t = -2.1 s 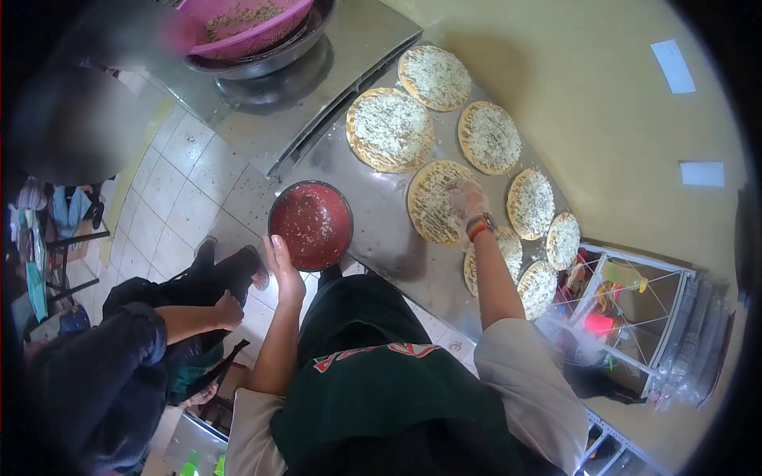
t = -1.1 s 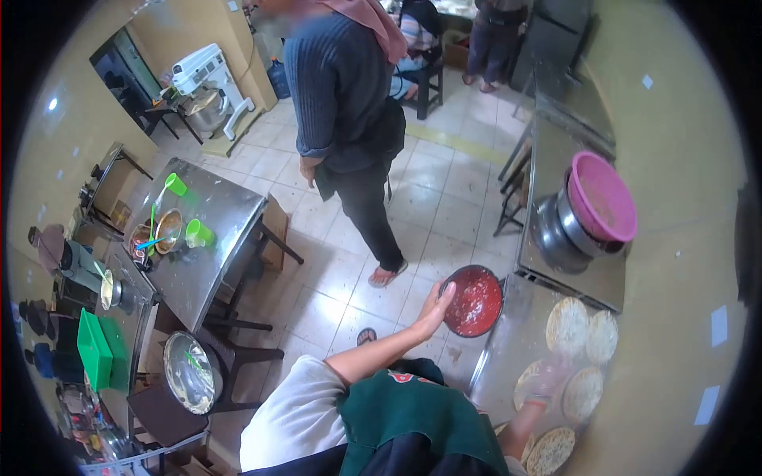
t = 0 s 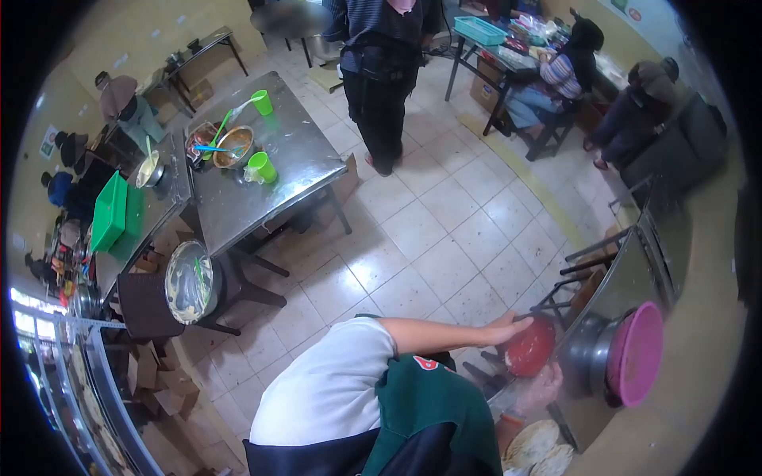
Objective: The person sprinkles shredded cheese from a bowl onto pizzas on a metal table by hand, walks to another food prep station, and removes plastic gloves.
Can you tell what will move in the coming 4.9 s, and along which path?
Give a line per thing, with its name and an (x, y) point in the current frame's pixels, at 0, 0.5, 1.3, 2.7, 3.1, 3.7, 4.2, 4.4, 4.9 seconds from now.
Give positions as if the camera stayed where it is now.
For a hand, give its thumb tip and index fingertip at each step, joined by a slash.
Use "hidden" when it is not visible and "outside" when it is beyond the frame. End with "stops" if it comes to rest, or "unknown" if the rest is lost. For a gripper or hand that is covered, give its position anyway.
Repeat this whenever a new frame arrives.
nearly empty red and black bowl: (529, 345) (523, 252) (611, 157) (625, 82) (603, 56) (572, 45) stops
left hand: (529, 321)/(518, 320) (489, 232)/(492, 248) (529, 168)/(508, 181) (599, 101)/(595, 102) (599, 75)/(596, 76) (589, 66)/(586, 68) stops
right hand: (546, 366)/(550, 361) (542, 263)/(529, 258) (618, 169)/(609, 169) (630, 89)/(625, 88) (606, 62)/(603, 62) (574, 48)/(572, 50) (583, 45)/(579, 48) stops

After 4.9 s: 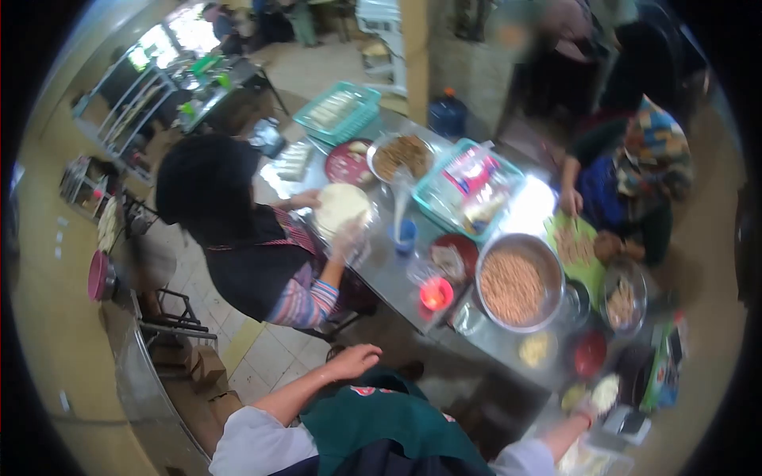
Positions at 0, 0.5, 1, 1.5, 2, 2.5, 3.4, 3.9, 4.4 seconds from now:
bowl full of shredded cheese: (605, 394) (575, 374) (255, 354) (155, 300) (125, 256) (114, 222) (107, 215) (112, 230) (111, 231)
left hand: (376, 360)/(378, 352) (436, 367)/(448, 352) (224, 358)/(247, 336) (145, 310)/(157, 304) (119, 264)/(127, 261) (108, 229)/(115, 228) (105, 219)/(107, 220) (107, 229)/(111, 232) (106, 230)/(111, 233)
right hand: (587, 392)/(591, 398) (563, 397)/(554, 400) (258, 372)/(262, 366) (141, 298)/(135, 288) (121, 261)/(117, 258) (102, 219)/(103, 218) (95, 204)/(98, 209) (105, 231)/(106, 231) (106, 236)/(107, 237)

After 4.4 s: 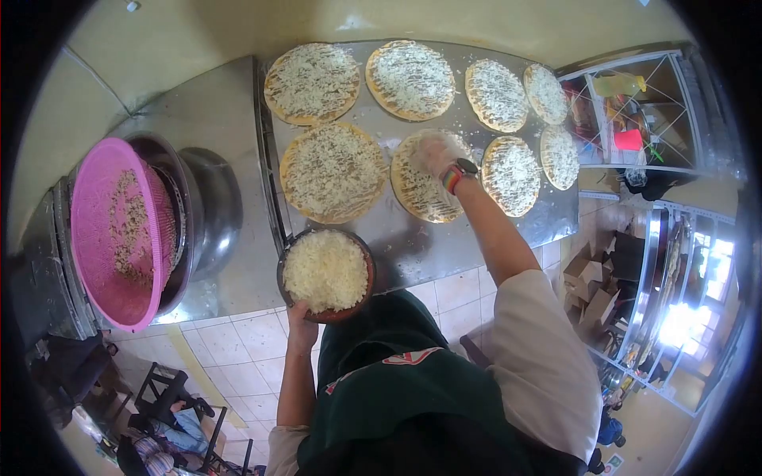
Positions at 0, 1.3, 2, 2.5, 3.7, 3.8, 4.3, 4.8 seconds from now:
bowl full of shredded cheese: (326, 274) (368, 253) (318, 266) (277, 283) (342, 261) (350, 260) (408, 255) (487, 306)
left hand: (299, 300)/(308, 279) (344, 271)/(335, 251) (301, 290)/(308, 272) (257, 310)/(266, 288) (315, 286)/(322, 265) (322, 282)/(329, 261) (377, 263)/(388, 253) (479, 305)/(478, 293)
right hand: (418, 153)/(419, 150) (387, 249)/(387, 231) (349, 173)/(349, 169) (298, 155)/(302, 152) (458, 164)/(458, 155) (467, 169)/(469, 162) (452, 269)/(455, 249) (487, 289)/(491, 279)

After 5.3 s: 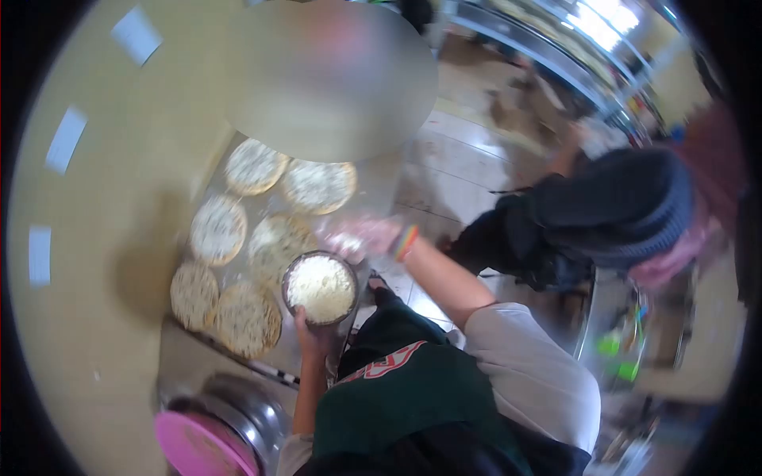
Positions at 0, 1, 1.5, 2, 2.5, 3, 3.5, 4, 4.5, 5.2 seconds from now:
bowl full of shredded cheese: (319, 288) (285, 306) (288, 314) (296, 287) (295, 210) (279, 225) (280, 254) (280, 255) (279, 262) (279, 271)
left hand: (299, 308)/(312, 291) (282, 333)/(283, 320) (282, 343)/(283, 328) (288, 312)/(294, 298) (284, 229)/(291, 219) (277, 245)/(279, 240) (281, 274)/(281, 268) (278, 278)/(279, 271) unknown
right hand: (338, 228)/(326, 236) (289, 181)/(288, 181) (320, 189)/(320, 188) (313, 211)/(305, 208) (293, 216)/(280, 209) (245, 151)/(244, 152) (229, 153)/(230, 153) (264, 145)/(265, 144) (236, 175)/(236, 176) (314, 160)/(314, 157)

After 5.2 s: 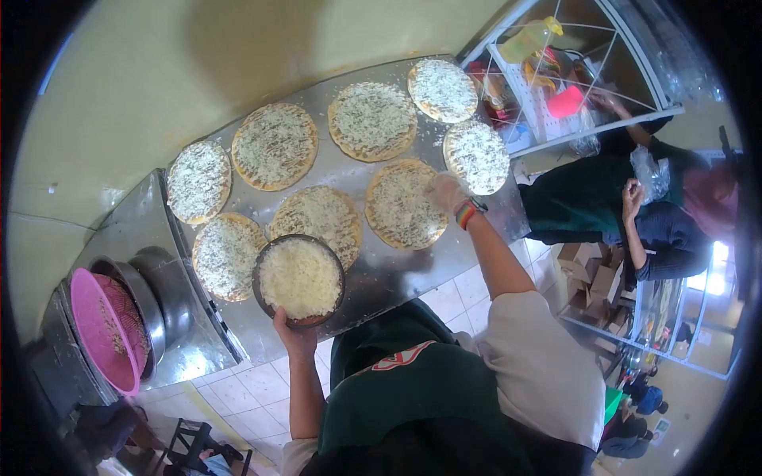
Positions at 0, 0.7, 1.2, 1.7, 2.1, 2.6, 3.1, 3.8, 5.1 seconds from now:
bowl full of shredded cheese: (299, 280) (318, 279) (320, 277) (375, 245) (361, 243) (277, 316) (218, 371) (212, 367) (193, 381)
left hand: (278, 308)/(286, 287) (297, 308)/(302, 287) (299, 306)/(306, 284) (356, 268)/(365, 256) (335, 265)/(345, 251) (270, 344)/(273, 325) (222, 396)/(219, 379) (214, 393)/(215, 368) (183, 399)/(195, 382)
right hand: (430, 192)/(432, 185) (398, 176)/(396, 172) (422, 171)/(417, 166) (376, 280)/(378, 249) (359, 259)/(349, 247) (275, 130)/(278, 126) (271, 103)/(276, 99) (189, 335)/(183, 330) (168, 204)/(173, 201)

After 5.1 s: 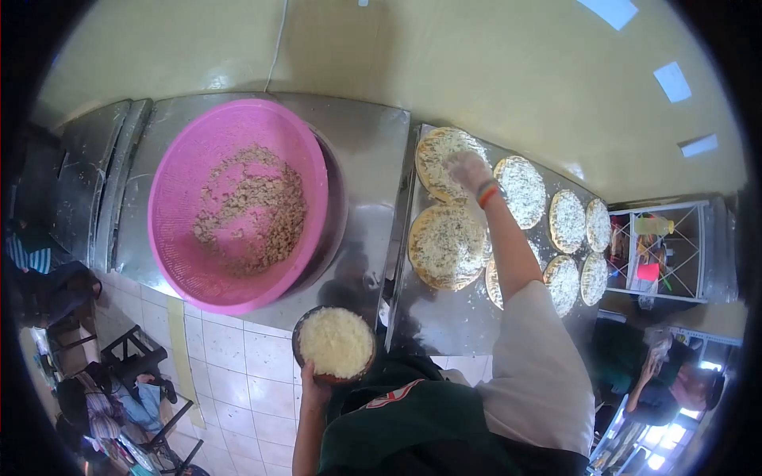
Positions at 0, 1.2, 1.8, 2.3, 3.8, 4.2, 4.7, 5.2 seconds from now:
bowl full of shredded cheese: (333, 344) (284, 367) (152, 449) (80, 408) hidden hidden (44, 363) hidden
left hand: (308, 360)/(322, 344) (272, 380)/(289, 362) (169, 435)/(171, 419) (98, 406)/(99, 392) (118, 387)/(121, 382) (94, 381)/(97, 378) (87, 371)/(90, 370) (51, 385)/(53, 383)
right hand: (448, 164)/(448, 165) (481, 165)/(480, 159) (155, 443)/(145, 434) (82, 383)/(89, 382) unknown

